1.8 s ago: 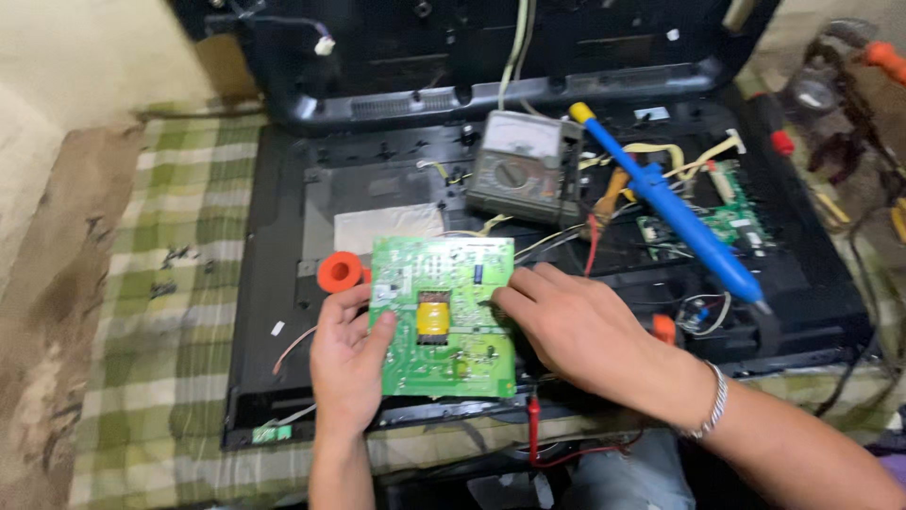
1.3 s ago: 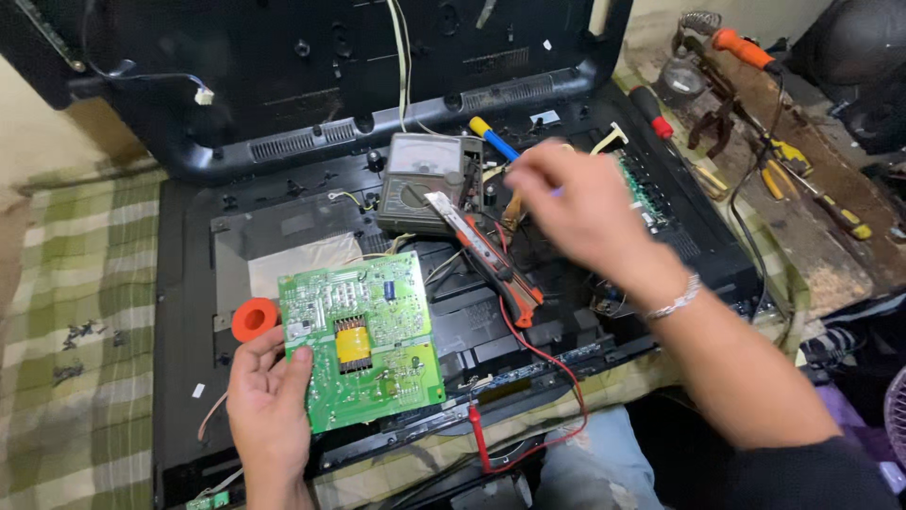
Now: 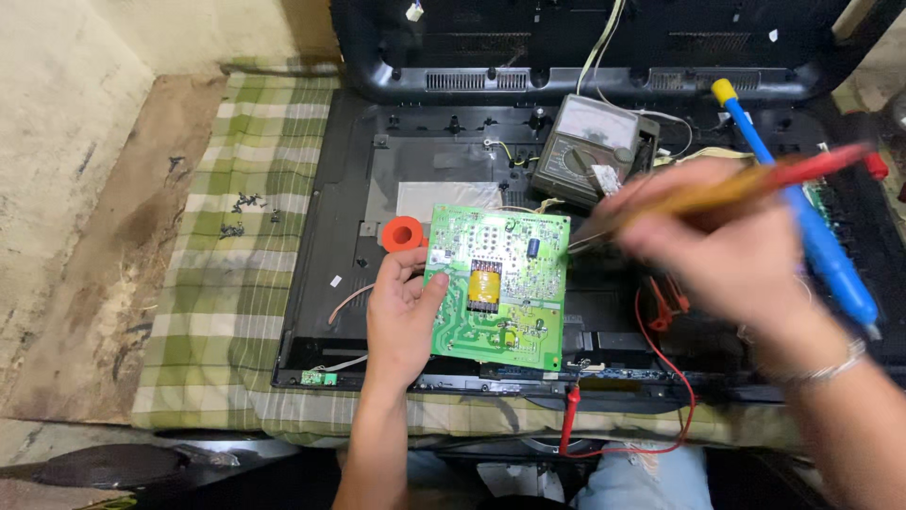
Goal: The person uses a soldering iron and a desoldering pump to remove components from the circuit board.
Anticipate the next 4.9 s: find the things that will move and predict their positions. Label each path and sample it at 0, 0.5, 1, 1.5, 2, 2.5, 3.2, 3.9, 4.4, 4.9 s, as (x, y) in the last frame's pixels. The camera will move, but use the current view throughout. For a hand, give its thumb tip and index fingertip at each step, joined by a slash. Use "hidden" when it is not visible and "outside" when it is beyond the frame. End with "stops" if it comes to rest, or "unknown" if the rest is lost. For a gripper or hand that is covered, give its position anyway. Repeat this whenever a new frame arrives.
wooden brush with red tip: (708, 198) (548, 271) (566, 255) (571, 245) (590, 213) (704, 152) (737, 204) stops
orange and black utility knife: (648, 266) (648, 266) (648, 266) (648, 266) (648, 266) (648, 266) (699, 212) (767, 210) stops
black multimeter probe: hidden hidden hidden hidden hidden hidden hidden (635, 196) (698, 170) (718, 193)
left hand: (440, 274)/(429, 254) (436, 275)/(425, 254) (437, 278)/(424, 256) (437, 276)/(426, 253) (439, 277)/(428, 255) (440, 277)/(426, 256) (441, 274)/(426, 257) (442, 275)/(427, 259) (466, 371)/(452, 350) (577, 465)/(574, 465)
right hand: (623, 222)/(640, 188) (525, 284)/(535, 285) (544, 266)/(559, 267) (537, 277)/(562, 272) (562, 251)/(575, 248) (648, 203)/(654, 214) (677, 259)/(694, 233) (643, 193)/(629, 189) (695, 185)/(692, 168) (814, 178)/(806, 189)

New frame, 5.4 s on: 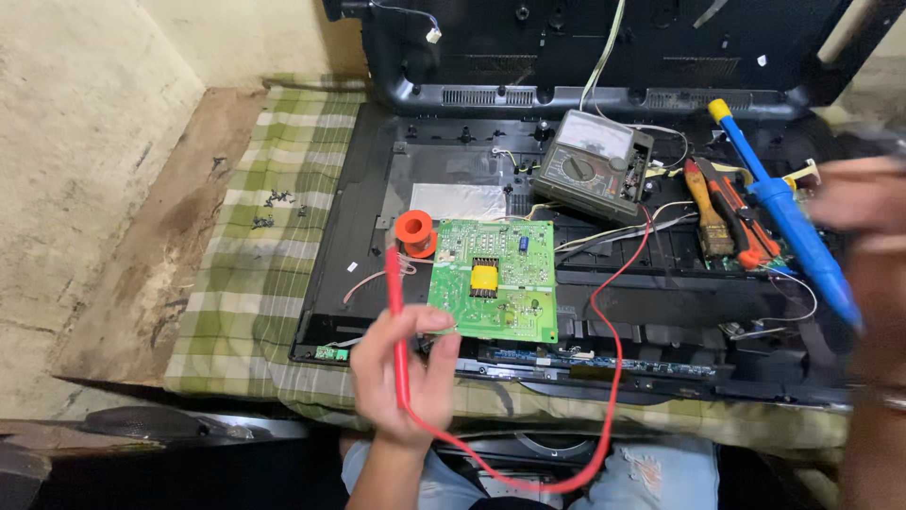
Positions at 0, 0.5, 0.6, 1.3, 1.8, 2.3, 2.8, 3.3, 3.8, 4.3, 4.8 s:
red multimeter probe: (398, 323) (481, 278) (478, 279) (484, 293) (488, 293) (488, 293) (490, 297) (493, 297) (479, 282) (484, 288) (485, 290)
black multimeter probe: (636, 220) (593, 248) (588, 250) (582, 250) (579, 250) (579, 247) (575, 248) (575, 249) (573, 251) (575, 247) (572, 243)
left hand: (442, 335)/(419, 318) (489, 279)/(489, 253) (494, 279)/(497, 260) (508, 284)/(504, 275) (512, 283)/(509, 276) (508, 286)/(509, 281) (513, 289)/(513, 282) (516, 290)/(517, 282) (497, 274)/(497, 263) (505, 280)/(507, 269) (507, 283)/(505, 273)
right hand: (829, 197)/(823, 171) (561, 252)/(548, 247) (557, 256)/(546, 248) (550, 256)/(545, 256) (549, 256)/(544, 257) (548, 254)/(542, 257) (544, 257)/(538, 260) (543, 257)/(537, 263) (545, 255)/(538, 249) stops

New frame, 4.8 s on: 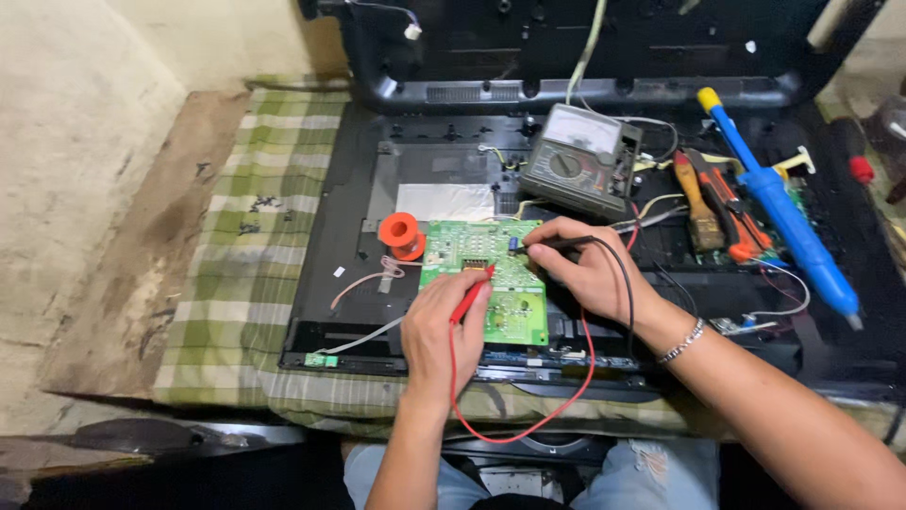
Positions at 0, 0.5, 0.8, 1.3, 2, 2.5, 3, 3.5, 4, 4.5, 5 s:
red multimeter probe: (471, 293) (479, 298) (483, 297) (480, 299) (476, 299) (476, 301) (444, 272) (447, 269) (444, 270) (439, 274) (677, 457)
black multimeter probe: (558, 242) (544, 238) (493, 185) (494, 193) (493, 191) (493, 195) (507, 192) (508, 195) (506, 194) (525, 177) (595, 368)
left hand: (492, 286)/(490, 276) (487, 287)/(486, 278) (490, 291)/(488, 280) (493, 288)/(490, 279) (493, 288)/(492, 279) (493, 290)/(492, 281) (454, 268)/(452, 254) (459, 263)/(456, 245) (464, 266)/(462, 247) (471, 269)/(468, 249) (690, 470)/(723, 443)
right hand: (530, 253)/(524, 245) (513, 234)/(508, 226) (465, 202)/(462, 206) (465, 214)/(462, 216) (465, 214)/(466, 215) (466, 214)/(466, 218) (491, 224)/(485, 234) (492, 229)/(492, 239) (490, 228)/(485, 234) (493, 188)/(495, 196) (751, 230)/(732, 186)

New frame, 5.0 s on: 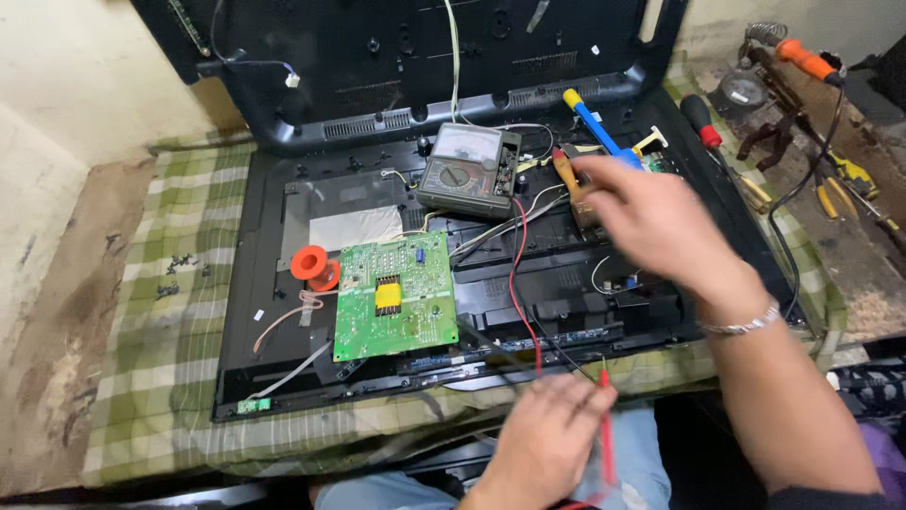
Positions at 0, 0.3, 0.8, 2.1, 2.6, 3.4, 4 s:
red multimeter probe: (606, 418) (597, 433) (565, 433) hidden (551, 428) stops
small blue module with wires: (623, 285) (617, 280) (605, 271) (483, 361) (534, 242) (507, 268) (507, 268)
blue and yellow desoldering pump: (623, 160) (623, 160) (623, 160) (623, 160) (623, 160) (623, 160) (618, 182)
left hand: (586, 422)/(605, 391) (590, 465)/(607, 436) (531, 461)/(536, 439) (464, 383)/(498, 396) (472, 433)/(491, 440) (430, 476)/(438, 475) (431, 471)/(437, 468)
right hand: (589, 205)/(571, 171) (599, 264)/(619, 229) (600, 282)/(600, 280) (481, 358)/(482, 345) (532, 219)/(533, 218) (562, 202)/(574, 178) (619, 207)/(628, 165)

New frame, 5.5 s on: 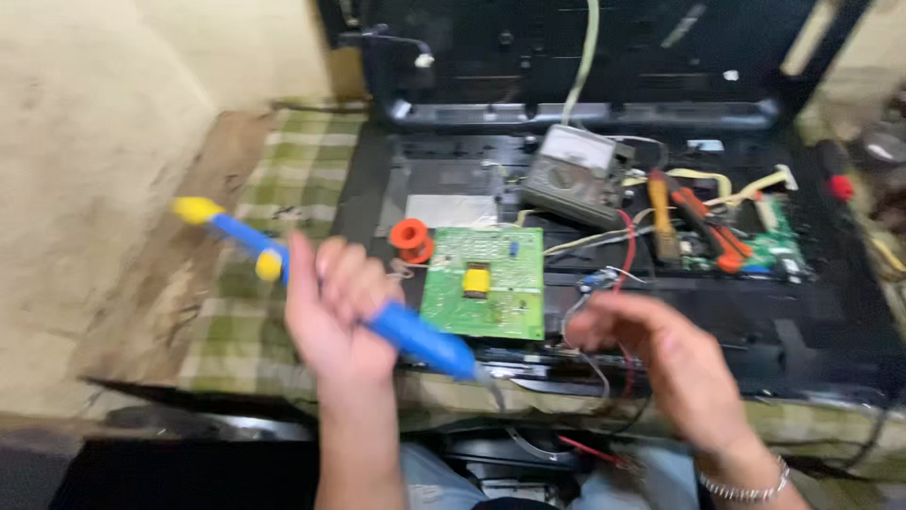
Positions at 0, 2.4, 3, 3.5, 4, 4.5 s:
blue and yellow desoldering pump: (340, 293) (374, 151) (371, 160) (374, 163) stops
orange-handled soldering iron: hidden (710, 165) (633, 256) (629, 275) (604, 271) (637, 275)
left hand: (296, 239)/(320, 280) (332, 163)/(394, 153) (319, 174)/(385, 140) (323, 175)/(388, 141) (333, 177)/(398, 145) (335, 177)/(401, 144)
right hand: (664, 336)/(594, 301) (714, 206)/(702, 217) (671, 274)/(657, 251) (661, 285)/(657, 271) (630, 288)/(625, 275) (673, 289)/(665, 271)

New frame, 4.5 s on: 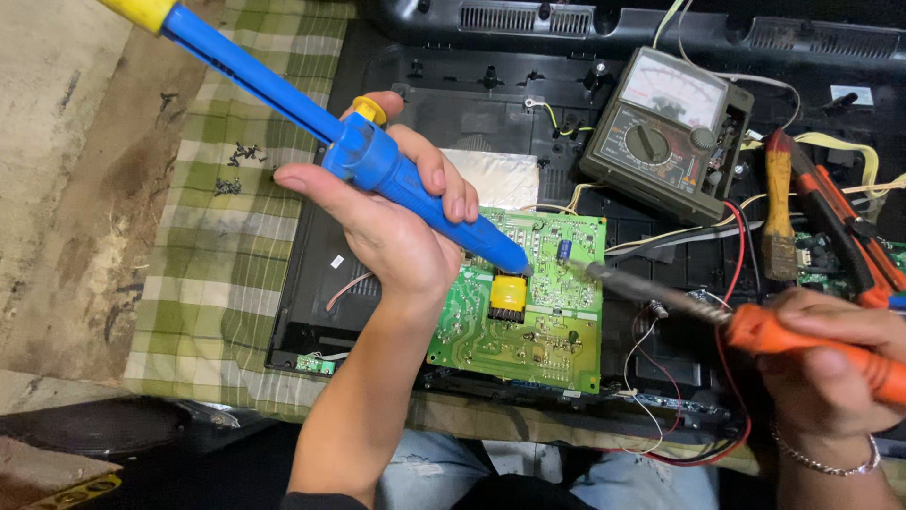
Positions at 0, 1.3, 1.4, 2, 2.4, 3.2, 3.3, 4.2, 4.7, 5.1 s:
blue and yellow desoldering pump: (372, 159) (377, 161) (376, 156) (376, 165) (382, 170) (383, 174) (382, 169) (411, 180) (250, 186) (569, 483)
orange-handled soldering iron: (757, 330) (740, 341) (724, 343) (711, 346) (711, 349) (703, 366) (702, 366) (702, 366) (851, 340) (880, 343)
left hand: (287, 183)/(411, 106) (294, 183)/(410, 107) (293, 184)/(410, 110) (295, 189)/(414, 114) (300, 191)/(422, 117) (300, 199)/(416, 117) (300, 197)/(418, 118) (344, 204)/(434, 148) (150, 229)/(282, 114) outside/(562, 446)
right hand: (810, 358)/(793, 319) (775, 366)/(768, 329) (755, 371)/(745, 331) (736, 366)/(730, 333) (736, 369)/(730, 336) (720, 391)/(714, 355) (720, 393)/(714, 358) (720, 389)/(716, 361) outside/(895, 339) outside/(901, 353)

